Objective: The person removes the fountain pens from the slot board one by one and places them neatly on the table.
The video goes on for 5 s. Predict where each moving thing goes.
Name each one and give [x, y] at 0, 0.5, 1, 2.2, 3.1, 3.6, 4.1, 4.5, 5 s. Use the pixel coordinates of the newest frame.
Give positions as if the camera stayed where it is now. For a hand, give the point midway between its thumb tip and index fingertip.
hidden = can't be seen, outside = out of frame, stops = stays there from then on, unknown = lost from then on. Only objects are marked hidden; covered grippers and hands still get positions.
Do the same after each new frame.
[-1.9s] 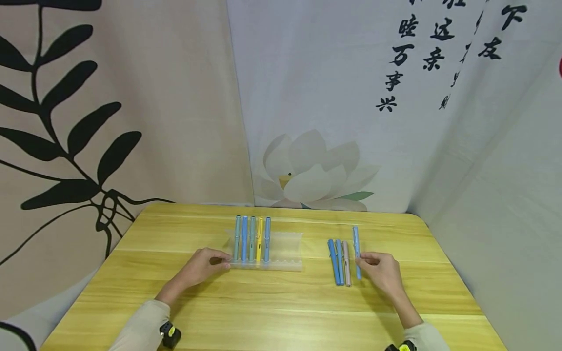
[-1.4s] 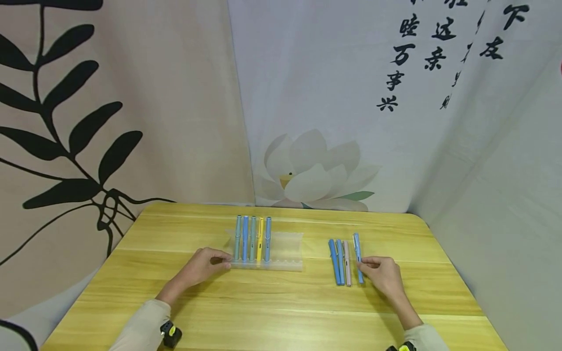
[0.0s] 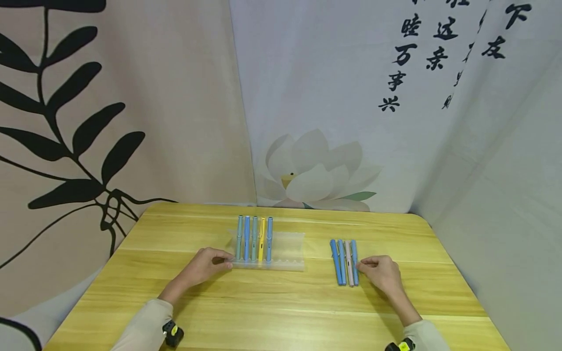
light blue fountain pen: [270, 239] [270, 239] [270, 239] [270, 239] [270, 239] [269, 237] [271, 234] [276, 233] [289, 233]
right hand: [353, 264] [342, 247] [317, 241] [270, 245] [263, 249] [263, 246] [264, 241] [271, 240] [283, 240]

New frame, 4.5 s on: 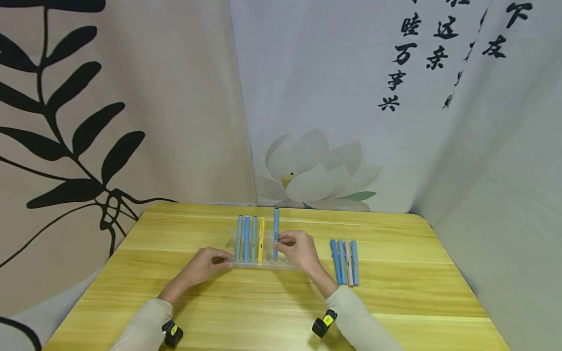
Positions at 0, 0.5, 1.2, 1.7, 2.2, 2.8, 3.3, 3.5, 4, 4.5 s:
light blue fountain pen: [276, 233] [288, 233] [310, 236] [324, 240] [343, 240] [358, 243] [365, 249] [366, 254] [368, 261] [366, 262]
right hand: [270, 241] [282, 240] [303, 243] [318, 246] [336, 246] [352, 248] [360, 255] [361, 259] [363, 265] [362, 266]

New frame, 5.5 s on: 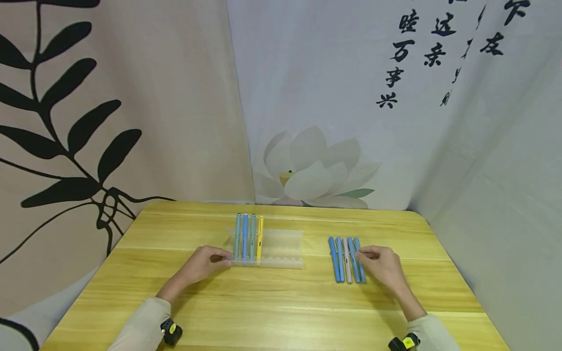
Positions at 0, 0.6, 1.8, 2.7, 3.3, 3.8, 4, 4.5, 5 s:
yellow fountain pen: [260, 238] [260, 238] [260, 238] [260, 238] [259, 238] [260, 237] [260, 234] [267, 232] [281, 232]
right hand: [351, 252] [324, 242] [272, 246] [254, 247] [253, 248] [253, 247] [254, 243] [262, 239] [275, 239]

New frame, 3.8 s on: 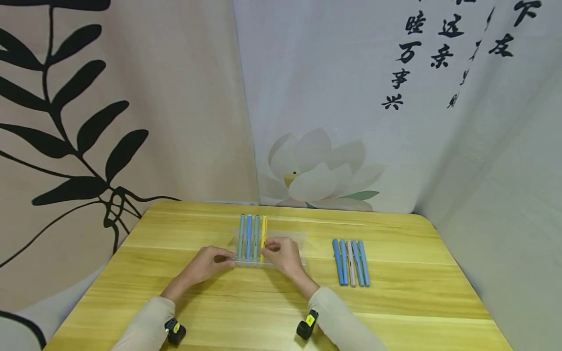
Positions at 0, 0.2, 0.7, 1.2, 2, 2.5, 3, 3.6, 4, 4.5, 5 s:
yellow fountain pen: [263, 238] [264, 235] [271, 232] [285, 233] [305, 234] [326, 236] [344, 238] [362, 242] [371, 246] [375, 254] [373, 258]
right hand: [257, 248] [257, 243] [265, 240] [278, 240] [298, 242] [319, 243] [337, 245] [356, 248] [364, 254] [370, 262] [370, 266]

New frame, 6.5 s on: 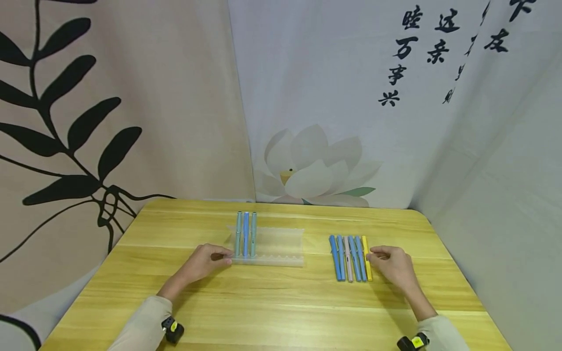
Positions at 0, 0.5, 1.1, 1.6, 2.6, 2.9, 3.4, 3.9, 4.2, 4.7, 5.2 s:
grey-green fountain pen: [254, 234] [254, 234] [254, 234] [254, 234] [254, 234] [254, 234] [253, 235] [254, 234] [256, 231] [266, 228] [277, 228]
right hand: [363, 252] [340, 242] [310, 237] [285, 238] [253, 241] [249, 242] [246, 244] [247, 242] [249, 236] [258, 234] [269, 233]

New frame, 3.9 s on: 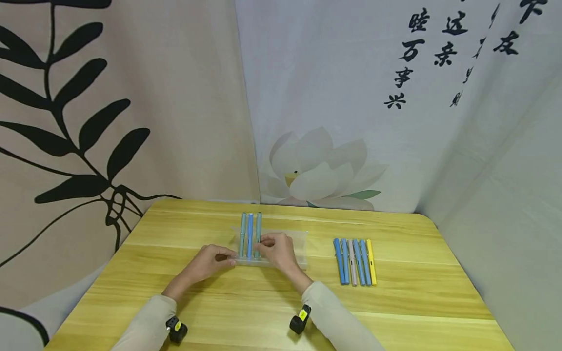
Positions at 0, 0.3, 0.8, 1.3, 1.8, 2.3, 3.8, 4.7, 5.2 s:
grey-green fountain pen: [258, 235] [260, 233] [270, 230] [281, 229] [297, 231] [321, 232] [369, 246] [384, 256] [383, 261]
right hand: [251, 243] [253, 237] [262, 235] [273, 234] [289, 236] [313, 237] [362, 250] [377, 260] [378, 264]

